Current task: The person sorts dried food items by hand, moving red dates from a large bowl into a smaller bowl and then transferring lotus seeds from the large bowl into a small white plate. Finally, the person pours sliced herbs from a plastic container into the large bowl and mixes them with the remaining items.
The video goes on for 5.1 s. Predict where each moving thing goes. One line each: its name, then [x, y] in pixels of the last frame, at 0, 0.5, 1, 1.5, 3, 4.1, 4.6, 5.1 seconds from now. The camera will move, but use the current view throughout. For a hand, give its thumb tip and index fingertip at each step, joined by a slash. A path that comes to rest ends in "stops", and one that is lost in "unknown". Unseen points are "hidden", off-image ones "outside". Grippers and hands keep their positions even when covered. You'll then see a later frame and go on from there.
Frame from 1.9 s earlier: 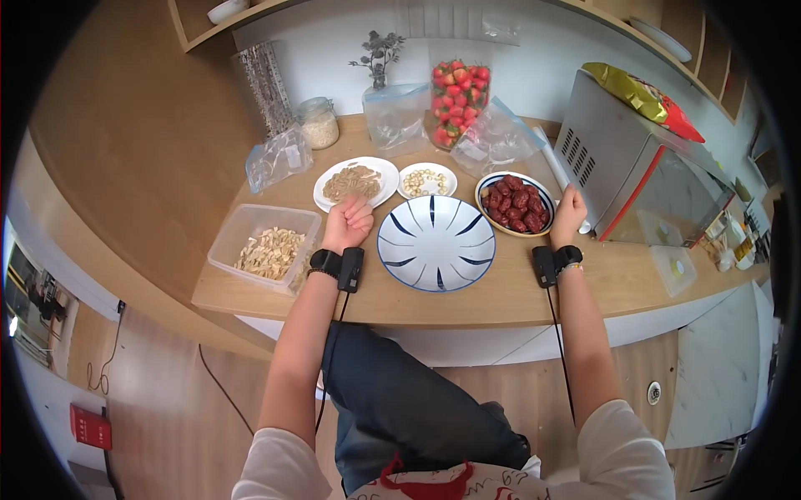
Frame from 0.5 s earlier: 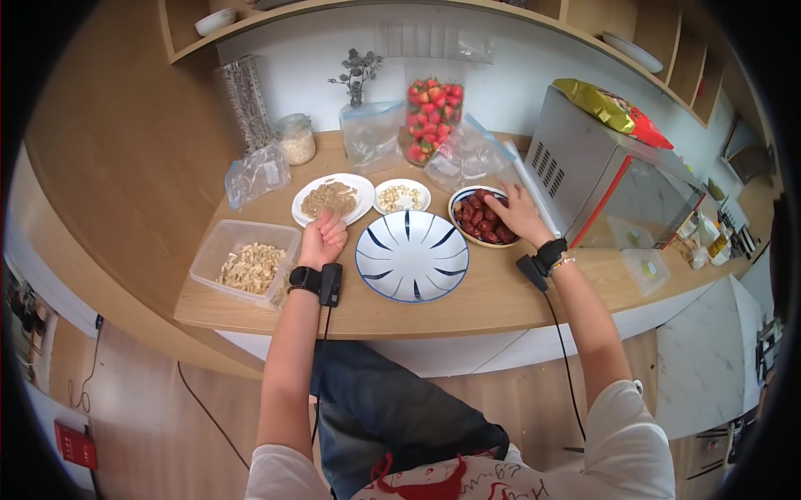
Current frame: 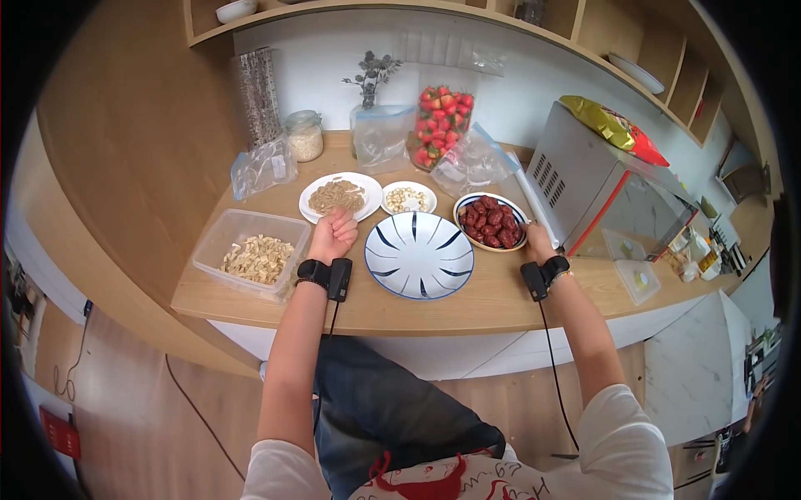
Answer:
blue and white striped bowl: [491, 222] [499, 214] [463, 217] [450, 221] [433, 206] [501, 221] [503, 224] [492, 226]
red dates: [489, 222] [499, 213] [464, 217] [448, 227] [419, 255] stops
left hand: [344, 210]/[333, 218] [342, 219]/[333, 216] [353, 211]/[376, 202] [347, 208]/[377, 192] unknown
right hand: [520, 220]/[514, 221] [528, 208]/[520, 210] [497, 191]/[485, 192] [481, 186]/[476, 185] [464, 184]/[460, 170] [537, 212]/[529, 211] [532, 221]/[528, 222] [447, 203]/[453, 206]

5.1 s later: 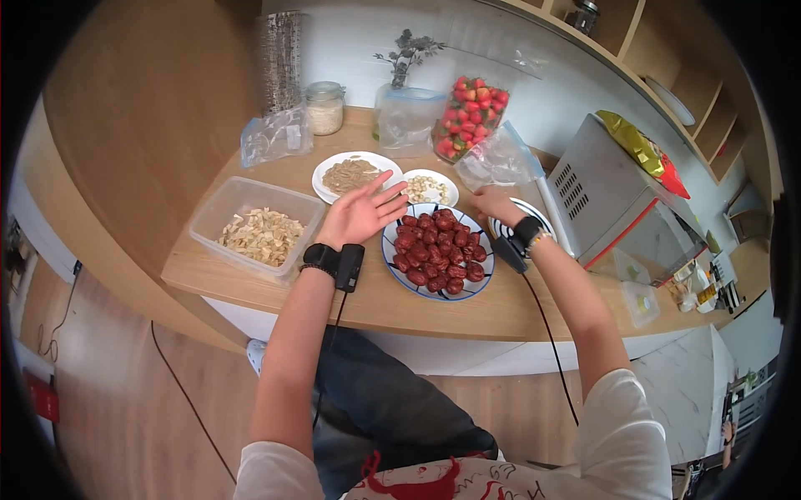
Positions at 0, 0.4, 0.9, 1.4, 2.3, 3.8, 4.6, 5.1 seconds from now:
small white plate: [428, 190] [423, 188] [453, 164] [475, 205] [476, 173] [427, 181] [437, 178] [437, 178]
large white plates (stacked): [357, 177] [357, 177] [357, 177] [357, 177] [357, 177] [357, 177] [354, 177] [413, 155]
lotus seeds: [427, 190] [424, 189] [447, 160] [466, 203] [449, 241] stops
small tan dried roots: [352, 175] [352, 175] [352, 175] [352, 175] [352, 175] [352, 175] [352, 177] [410, 153]
left hand: [367, 184]/[393, 174] [367, 185]/[391, 173] [366, 186]/[391, 174] [364, 187]/[389, 175] [364, 184]/[390, 174] [368, 191]/[365, 199] [368, 190]/[365, 200] [355, 184]/[349, 197]
right hand: [469, 199]/[475, 204] [449, 196]/[449, 199] [476, 175]/[470, 179] [504, 190]/[496, 198] [504, 158]/[512, 153] [412, 179]/[418, 182] [388, 180]/[388, 179] [461, 157]/[455, 157]

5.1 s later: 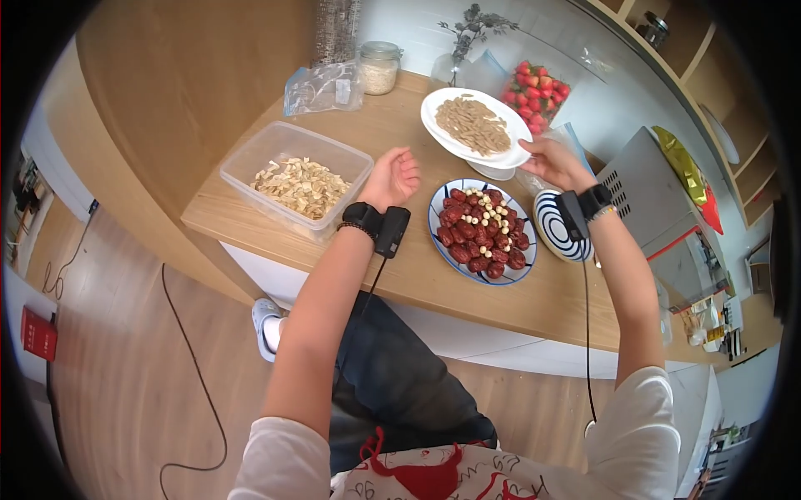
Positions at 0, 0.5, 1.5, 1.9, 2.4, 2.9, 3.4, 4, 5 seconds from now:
large white plates (stacked): [477, 127] [541, 190] [569, 210] [581, 207] [608, 174] [461, 117] [415, 124] [418, 139] [530, 167]
small tan dried roots: [473, 125] [532, 187] [496, 210] [487, 223] [480, 225] stops
pale sliced dried herbs: [300, 187] [300, 187] [300, 187] [300, 187] [300, 187] [300, 187] [300, 187] [300, 187] [285, 179]
left hand: [408, 147]/[400, 159] [407, 147]/[407, 155] [498, 164]/[505, 172] [496, 164]/[504, 170] [419, 129]/[431, 130] [424, 173]/[430, 176] [422, 167]/[421, 165] [443, 172]/[440, 171] [249, 145]/[213, 143]
right hand: [521, 140]/[514, 139] [573, 194]/[565, 194] [582, 197]/[572, 194] [594, 182]/[584, 179] [619, 147]/[617, 133] [493, 117]/[487, 118] [443, 128]/[439, 129] [444, 144]/[435, 145] [563, 198]/[557, 194]

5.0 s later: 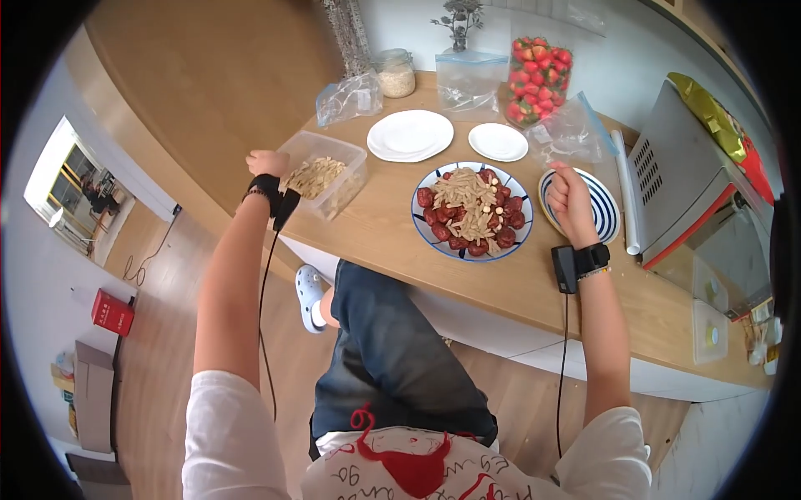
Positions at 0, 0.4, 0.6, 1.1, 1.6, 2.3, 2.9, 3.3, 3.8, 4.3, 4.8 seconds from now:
clear plastic container: [317, 174] [327, 169] [341, 159] [403, 117] [446, 112] [464, 112] [474, 111] stops
pale sliced dried herbs: [315, 179] [330, 176] [344, 167] [407, 138] [442, 139] [465, 156] [472, 165] [472, 168] [474, 176] [476, 184] [477, 189]
left hand: [281, 154]/[256, 156] [297, 166]/[292, 163] [308, 157]/[302, 144] [361, 116]/[353, 76] [398, 109]/[405, 55] [413, 112]/[428, 53] [419, 113]/[440, 53] [418, 113]/[441, 53] unknown

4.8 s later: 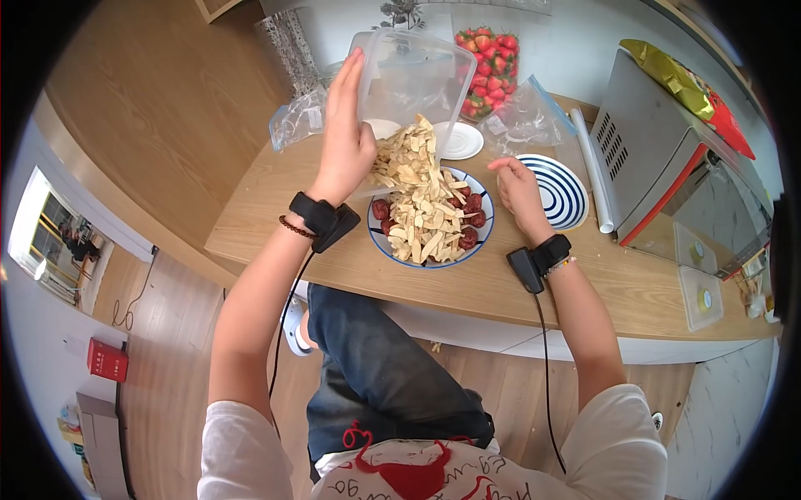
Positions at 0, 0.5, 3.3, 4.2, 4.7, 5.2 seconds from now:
clear plastic container: [408, 110] hidden [420, 96] [413, 94] [399, 98] [401, 98]
pale sliced dried herbs: [419, 196] hidden [424, 209] stops

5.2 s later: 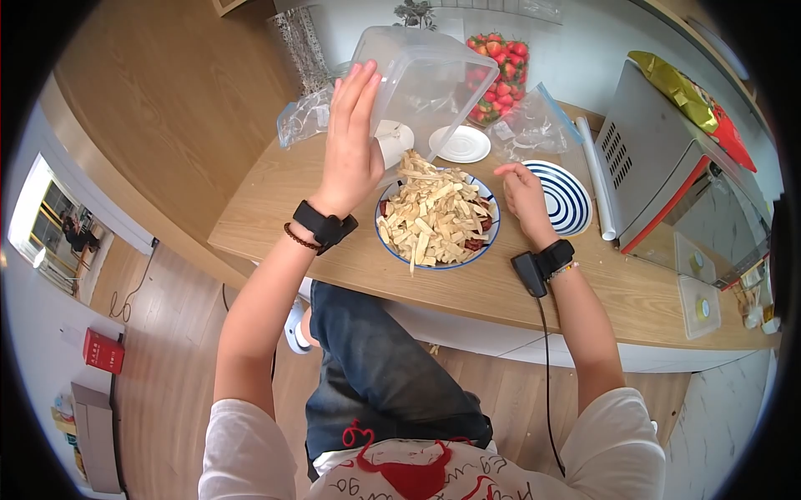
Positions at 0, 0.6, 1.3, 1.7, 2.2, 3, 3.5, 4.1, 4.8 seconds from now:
clear plastic container: [418, 100] [433, 95] [289, 141] [278, 188] stops
left hand: [362, 134]/[383, 75] [365, 130]/[393, 74] [254, 152]/[249, 134] [248, 183]/[232, 194] [411, 144]/[415, 141] [442, 149]/[458, 171] [418, 224]/[436, 159] [429, 249]/[455, 177] [446, 247]/[466, 181]

